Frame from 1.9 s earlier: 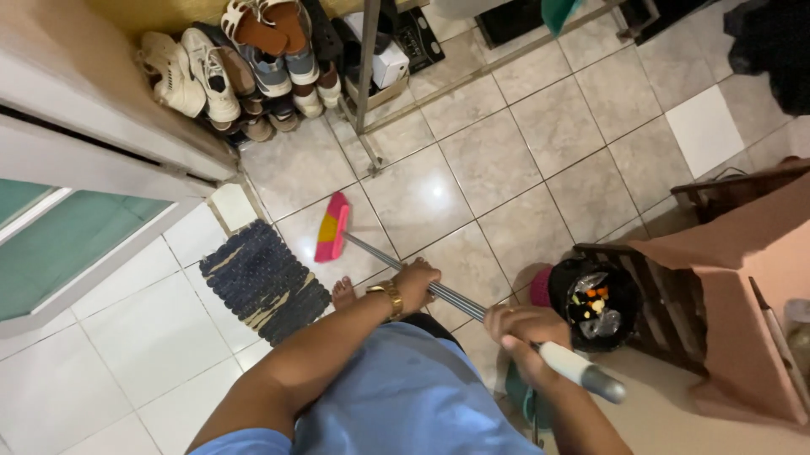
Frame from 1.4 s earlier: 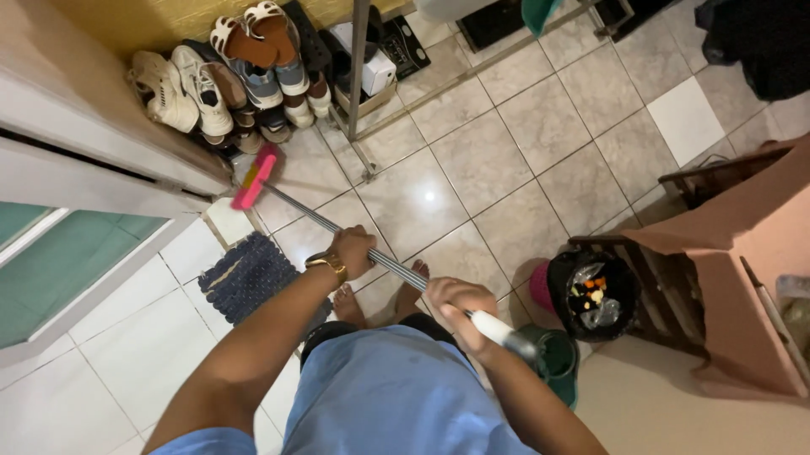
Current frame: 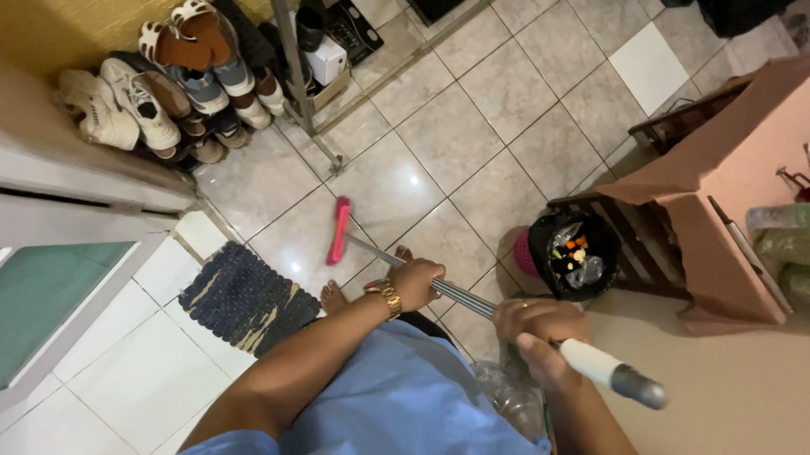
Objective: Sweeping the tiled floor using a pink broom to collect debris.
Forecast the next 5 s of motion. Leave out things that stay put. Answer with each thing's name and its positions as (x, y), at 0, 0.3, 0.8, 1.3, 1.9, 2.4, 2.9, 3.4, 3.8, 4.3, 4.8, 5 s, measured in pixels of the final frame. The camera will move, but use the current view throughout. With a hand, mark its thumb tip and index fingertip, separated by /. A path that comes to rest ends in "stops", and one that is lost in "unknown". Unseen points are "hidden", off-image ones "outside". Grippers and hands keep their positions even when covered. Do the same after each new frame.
pink broom with metal handle: (449, 292) (412, 285) (439, 283) (400, 288) (439, 291) (441, 288) (425, 295) (479, 278) (420, 263) (486, 311) (486, 323) (517, 362)
left hand: (436, 296)/(434, 286) (400, 287)/(404, 277) (426, 284)/(426, 276) (394, 279)/(396, 277) (420, 299)/(419, 286) (430, 289)/(428, 282) (407, 299)/(409, 287) (456, 279)/(456, 269) (397, 255)/(397, 249) (444, 307)/(450, 297) (455, 306)/(458, 301) (483, 341)/(486, 337)
right hand: (515, 344)/(537, 356) (484, 320)/(502, 336) (484, 334)/(520, 343) (444, 326)/(471, 328) (524, 343)/(545, 354) (498, 328)/(526, 339) (483, 340)/(508, 356) (554, 346)/(565, 359) (477, 300)/(480, 322) (571, 366)/(573, 389) (540, 383)/(543, 409) (579, 432)/outside

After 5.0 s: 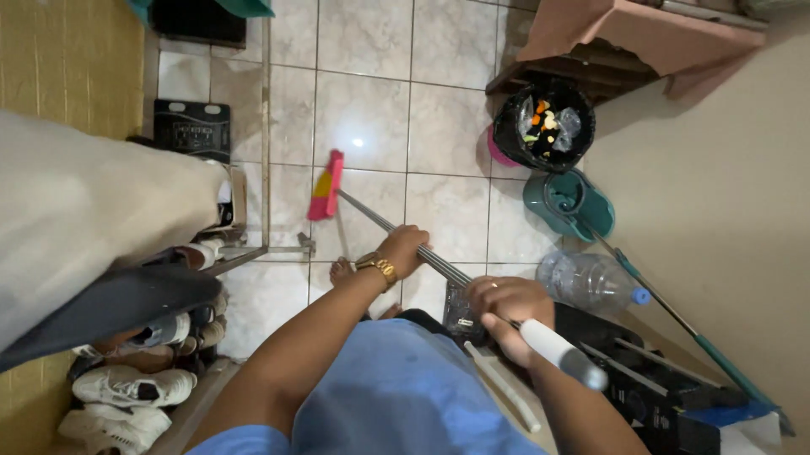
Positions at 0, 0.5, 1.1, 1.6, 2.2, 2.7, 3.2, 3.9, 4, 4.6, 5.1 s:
pink broom with metal handle: (437, 263) (453, 289) (470, 300) (474, 313) (468, 318) (466, 307) (465, 308) (466, 315) (479, 321) (473, 319) (445, 310)
left hand: (425, 251)/(423, 246) (438, 281)/(433, 275) (451, 295)/(449, 285) (452, 305)/(446, 297) (456, 319)/(446, 307) (446, 303)/(436, 295) (442, 304)/(435, 296) (445, 309)/(440, 299) (457, 317)/(453, 306) (450, 314)/(446, 306) (428, 302)/(423, 295)
right hand: (483, 311)/(517, 324) (508, 343)/(545, 352) (526, 366)/(549, 377) (550, 377)/(565, 389) (537, 365)/(548, 383) (541, 358)/(554, 374) (535, 356)/(547, 374) (539, 376)/(548, 393) (564, 392)/(574, 411) (545, 378)/(553, 397) (496, 366)/(507, 380)

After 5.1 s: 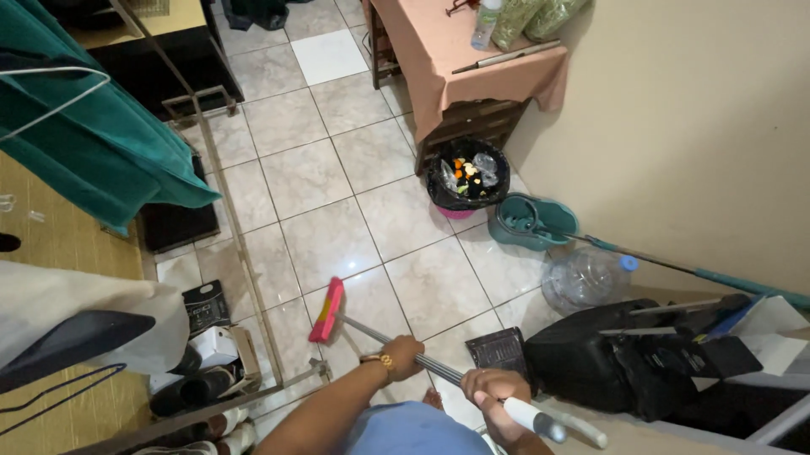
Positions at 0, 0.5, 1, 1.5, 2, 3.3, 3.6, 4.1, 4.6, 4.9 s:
pink broom with metal handle: (433, 365) (464, 373) (449, 376) (530, 400) (467, 369) (525, 390) (512, 393) (495, 410) outside (472, 443)
left hand: (425, 366)/(419, 361) (453, 382)/(450, 373) (435, 379)/(429, 372) (512, 417)/(517, 398) (441, 376)/(441, 365) (493, 398)/(502, 382) (485, 403)/(488, 394) (455, 403)/(465, 395) outside (434, 425)/(438, 423)
right hand: (478, 398)/(496, 408) (536, 412)/(555, 432) (491, 405)/(513, 421) outside (525, 409)/(545, 437) outside (556, 442)/outside outside outside outside

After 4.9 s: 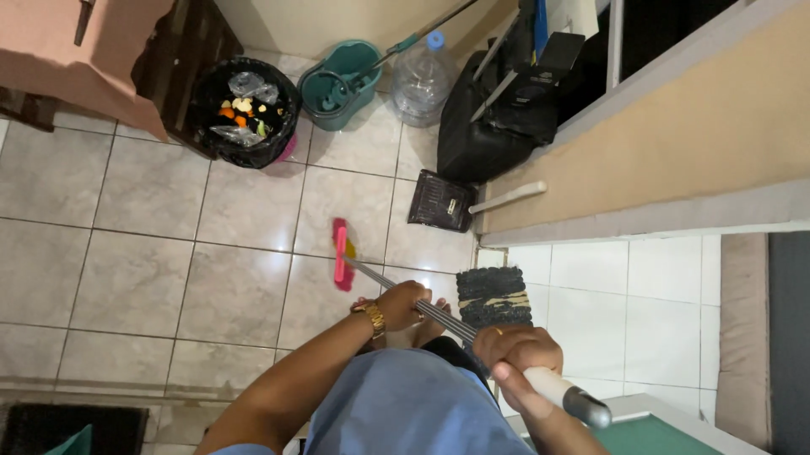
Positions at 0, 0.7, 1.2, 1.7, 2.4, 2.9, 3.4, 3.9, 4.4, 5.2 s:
pink broom with metal handle: (435, 313) (454, 326) (509, 353) (453, 327) (419, 285) (422, 261) (402, 211) (444, 130) (463, 99) (446, 86)
left hand: (422, 313)/(422, 309) (439, 326)/(441, 317) (494, 344)/(494, 339) (439, 326)/(445, 318) (415, 283)/(408, 277) (423, 258)/(421, 255) (388, 224)/(391, 215) (449, 144)/(441, 145) (451, 137)/(446, 128) (450, 122)/(441, 116)
right hand: (498, 366)/(524, 378) (496, 392)/(526, 404) outside (496, 405)/(530, 415) (456, 343)/(487, 352) (448, 330)/(496, 342) (447, 216)/(475, 229) (447, 147)/(484, 142) (541, 70)/(572, 78) (465, 67)/(508, 83)

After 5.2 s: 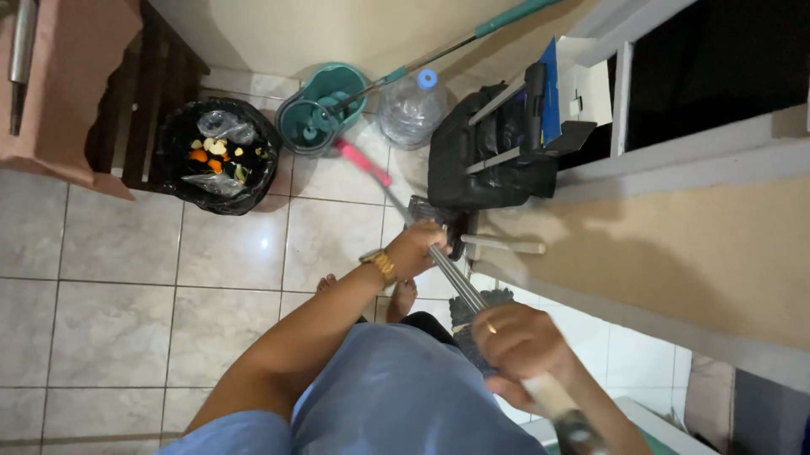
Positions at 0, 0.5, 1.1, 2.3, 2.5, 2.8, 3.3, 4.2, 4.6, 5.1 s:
pink broom with metal handle: (447, 268) (419, 279) (408, 282) (369, 281) (368, 281) (368, 281) (354, 281) (355, 326) (376, 356) (410, 369)
left hand: (447, 255)/(437, 251) (421, 275)/(418, 268) (413, 274)/(409, 267) (369, 281)/(373, 271) (371, 277)/(372, 268) (370, 282)/(373, 275) (370, 279)/(365, 273) (369, 304)/(369, 297) (367, 336)/(365, 323) (406, 348)/(400, 337)
right hand: (481, 372)/(527, 374) (427, 379)/(472, 380) (403, 373)/(448, 373) (390, 360)/(437, 361) (391, 355)/(435, 362) (388, 359)/(433, 365) (352, 356)/(387, 367) (351, 433)/(389, 430) (436, 450)/(468, 448) (455, 432)/(481, 442)

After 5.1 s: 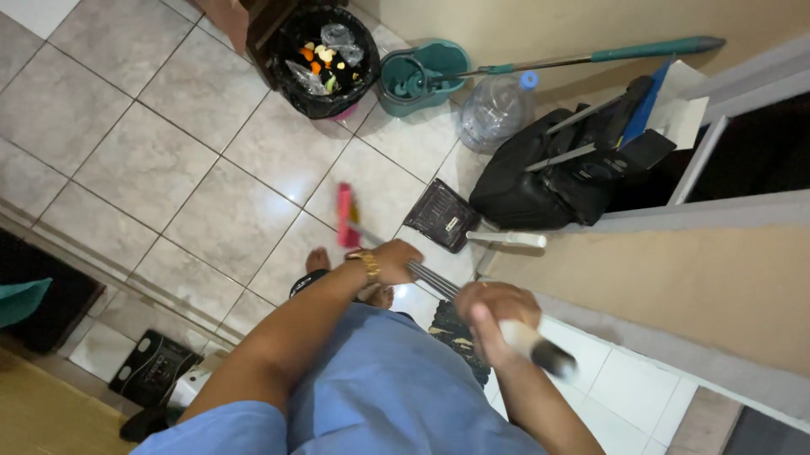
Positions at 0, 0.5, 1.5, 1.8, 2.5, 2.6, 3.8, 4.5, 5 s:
pink broom with metal handle: (428, 277) (449, 296) (431, 299) (383, 276) (404, 290) (396, 289) (444, 320) (465, 345) (421, 314)
left hand: (416, 279)/(414, 269) (438, 294)/(438, 285) (430, 302)/(423, 296) (379, 283)/(384, 267) (396, 301)/(395, 291) (388, 298)/(388, 285) (431, 314)/(435, 306) (452, 347)/(455, 337) (406, 314)/(408, 305)
right hand: (477, 303)/(488, 333) (516, 387)/(517, 401) (464, 335)/(464, 344) (426, 303)/(437, 331) (445, 321)/(454, 348) (441, 322)/(453, 353) (484, 403)/(505, 429) (511, 434)/outside (442, 378)/(461, 409)

